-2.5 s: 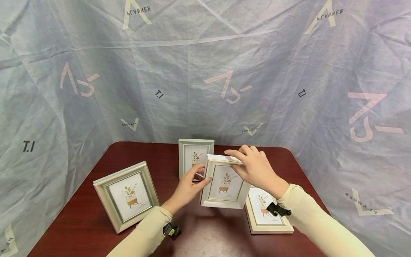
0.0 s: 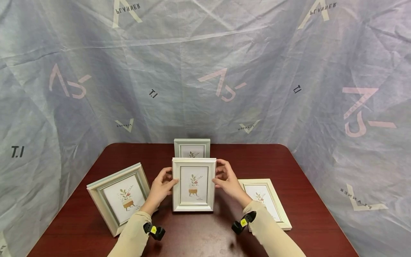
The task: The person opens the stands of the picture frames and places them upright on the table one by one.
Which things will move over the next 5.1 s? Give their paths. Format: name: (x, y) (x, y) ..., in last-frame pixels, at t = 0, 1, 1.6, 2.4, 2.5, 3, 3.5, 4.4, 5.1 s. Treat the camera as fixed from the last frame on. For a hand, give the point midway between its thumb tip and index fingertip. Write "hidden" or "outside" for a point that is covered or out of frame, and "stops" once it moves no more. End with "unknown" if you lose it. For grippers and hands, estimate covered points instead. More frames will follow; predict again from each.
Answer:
left hand: (176, 174) (174, 178) (172, 172) (196, 190) (200, 194) (211, 210) (216, 215) stops
right hand: (215, 170) (212, 176) (224, 176) (245, 177) (248, 178) (256, 181) (257, 183) (262, 174) (262, 174)

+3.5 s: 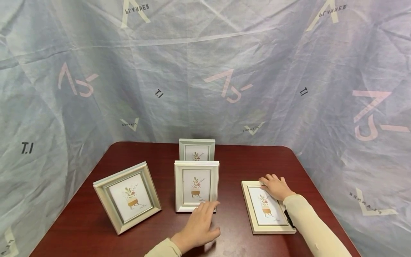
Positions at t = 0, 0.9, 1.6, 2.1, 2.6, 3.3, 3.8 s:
cream picture frame with gold trim: (267, 206) (269, 201) (266, 202) (265, 196) (264, 194) (263, 191) (264, 185)
right hand: (260, 185) (266, 177) (267, 176) (267, 169) (266, 168) (266, 171) (273, 167)

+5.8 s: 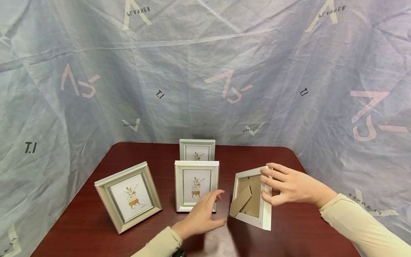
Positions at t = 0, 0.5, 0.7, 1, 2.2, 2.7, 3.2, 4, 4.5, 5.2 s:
left hand: (226, 206) (232, 206) (233, 206) (233, 204) (231, 201) (227, 200) (223, 198) (225, 196) stops
right hand: (271, 187) (268, 188) (269, 191) (272, 191) (272, 190) (272, 190) (269, 191) (268, 189) (268, 185) (265, 178)

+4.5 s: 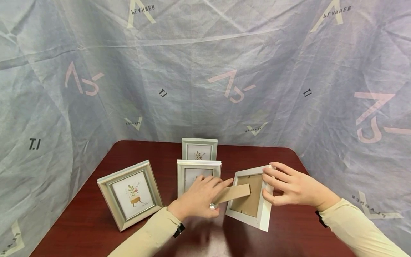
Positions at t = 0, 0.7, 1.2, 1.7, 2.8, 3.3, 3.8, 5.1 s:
cream picture frame with gold trim: (249, 196) (258, 194) (258, 193) (256, 190) (251, 194) (250, 194) stops
left hand: (226, 196) (229, 196) (233, 200) (234, 196) (234, 181) (234, 183) stops
right hand: (271, 185) (268, 178) (267, 175) (266, 171) (258, 172) (256, 173) stops

